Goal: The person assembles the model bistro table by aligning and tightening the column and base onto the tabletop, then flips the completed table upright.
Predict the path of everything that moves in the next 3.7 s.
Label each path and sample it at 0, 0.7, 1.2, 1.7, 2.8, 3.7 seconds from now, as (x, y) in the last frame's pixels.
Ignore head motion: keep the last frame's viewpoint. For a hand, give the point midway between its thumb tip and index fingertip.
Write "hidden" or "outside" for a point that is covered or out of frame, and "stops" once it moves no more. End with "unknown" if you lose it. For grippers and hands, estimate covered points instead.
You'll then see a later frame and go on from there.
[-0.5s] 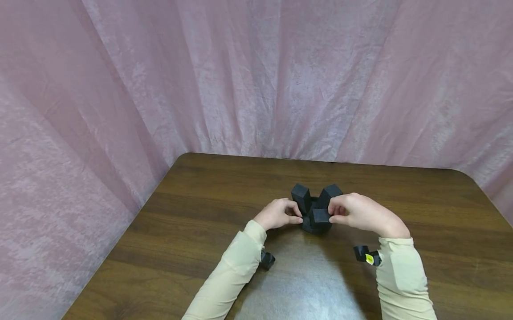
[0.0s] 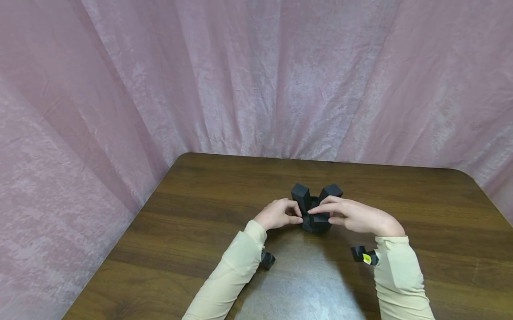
black three-legged model table: (317, 214) (315, 214) (315, 216) (317, 214) (312, 193) (311, 205)
left hand: (299, 220) (296, 220) (297, 226) (299, 220) (298, 192) (299, 189)
right hand: (316, 216) (330, 218) (327, 229) (330, 227) (323, 195) (318, 188)

